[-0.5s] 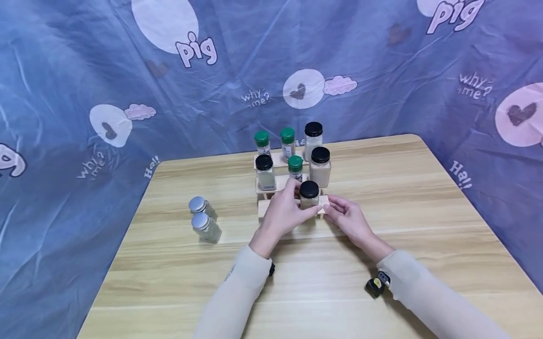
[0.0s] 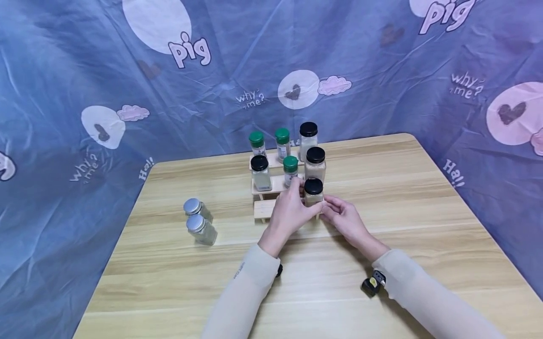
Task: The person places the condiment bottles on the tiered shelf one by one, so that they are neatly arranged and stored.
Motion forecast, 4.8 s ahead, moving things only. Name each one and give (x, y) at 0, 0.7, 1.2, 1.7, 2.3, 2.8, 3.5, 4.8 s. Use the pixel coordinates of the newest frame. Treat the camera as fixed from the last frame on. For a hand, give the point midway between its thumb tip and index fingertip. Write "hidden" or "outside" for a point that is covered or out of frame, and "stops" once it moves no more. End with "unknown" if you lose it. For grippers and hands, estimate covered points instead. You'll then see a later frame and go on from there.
glass spice jar with silver lid: (202, 230) (202, 230) (202, 230) (201, 230) (201, 230) (201, 230) (234, 223) (288, 198)
left hand: (321, 196) (320, 195) (302, 204) (238, 211) (197, 225) (203, 227) (236, 221) (295, 192)

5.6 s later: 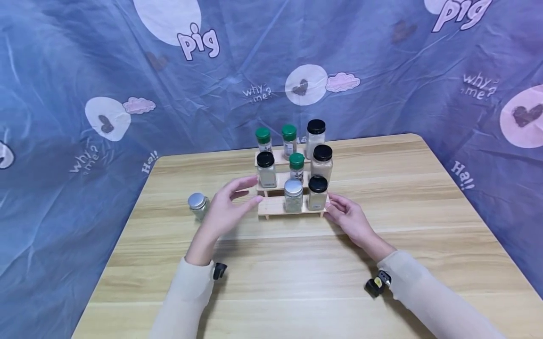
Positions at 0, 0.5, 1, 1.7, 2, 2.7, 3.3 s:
glass spice jar with silver lid: (200, 206) (200, 206) (201, 207) (201, 206) (206, 206) (248, 197) (265, 195)
left hand: (264, 188) (206, 186) (199, 199) (207, 207) (212, 206) (257, 197) (273, 196)

